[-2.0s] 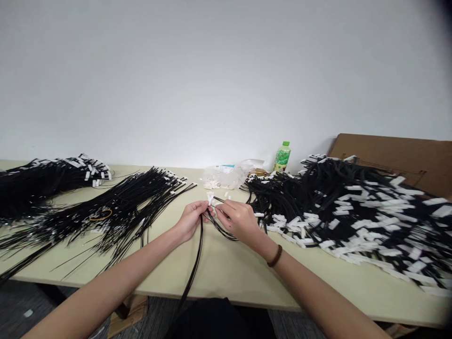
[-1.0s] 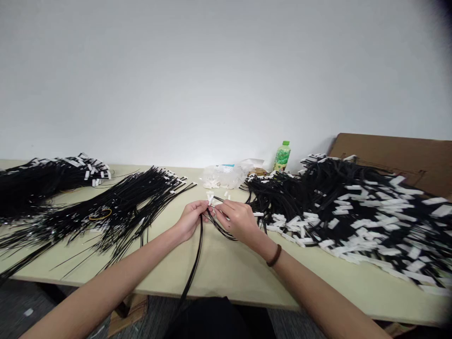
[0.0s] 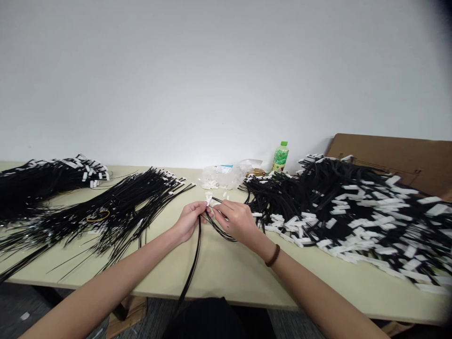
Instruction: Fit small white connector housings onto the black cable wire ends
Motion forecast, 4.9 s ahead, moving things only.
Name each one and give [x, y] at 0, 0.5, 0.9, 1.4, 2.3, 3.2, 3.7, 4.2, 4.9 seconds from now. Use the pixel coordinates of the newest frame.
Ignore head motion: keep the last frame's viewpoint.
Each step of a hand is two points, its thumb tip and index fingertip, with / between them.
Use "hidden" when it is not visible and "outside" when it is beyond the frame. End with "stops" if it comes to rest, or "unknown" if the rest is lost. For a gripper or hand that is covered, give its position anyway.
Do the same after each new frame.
black cable bundle with white connector: [201, 215] [199, 213] [199, 212] [198, 212] [198, 211] [199, 224] [204, 215] [209, 217] [202, 214]
right hand: [215, 210]/[217, 215] [221, 204]/[221, 208] [223, 202]/[222, 207] [223, 202]/[221, 206] [223, 201]/[223, 206] [220, 201]/[215, 201] [223, 200]/[220, 200] [223, 207]/[221, 209] [221, 212]/[218, 212]

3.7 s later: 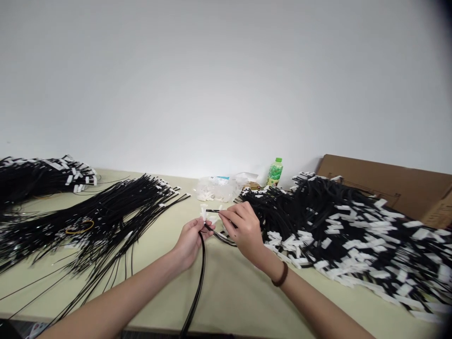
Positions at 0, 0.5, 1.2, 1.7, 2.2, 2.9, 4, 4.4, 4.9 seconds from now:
left hand: [205, 219]/[210, 222] [211, 223]/[215, 226] [201, 215]/[207, 218] [203, 215]/[207, 219] [211, 220]/[214, 223] [212, 221]/[215, 225] stops
right hand: [223, 216]/[220, 216] [223, 223]/[220, 225] [221, 229]/[217, 229] [221, 225]/[217, 230] [218, 226]/[219, 234] stops

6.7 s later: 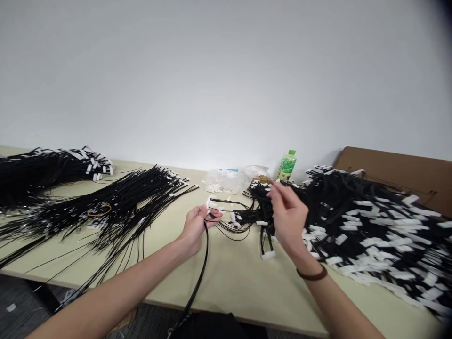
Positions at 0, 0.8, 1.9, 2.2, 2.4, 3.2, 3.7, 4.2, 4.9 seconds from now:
left hand: [208, 206]/[214, 211] [216, 206]/[220, 210] [217, 206]/[220, 212] [221, 208]/[222, 215] [221, 208]/[222, 215] [206, 201]/[212, 203] [204, 200]/[210, 203] [206, 200]/[212, 204] [206, 201]/[214, 205]
right hand: [271, 190]/[268, 184] [230, 219]/[228, 226] [229, 220]/[226, 225] [229, 219]/[227, 226] [229, 218]/[226, 224] [223, 229]/[229, 235] [219, 241]/[231, 241] [229, 224]/[230, 229] [230, 219]/[232, 224]

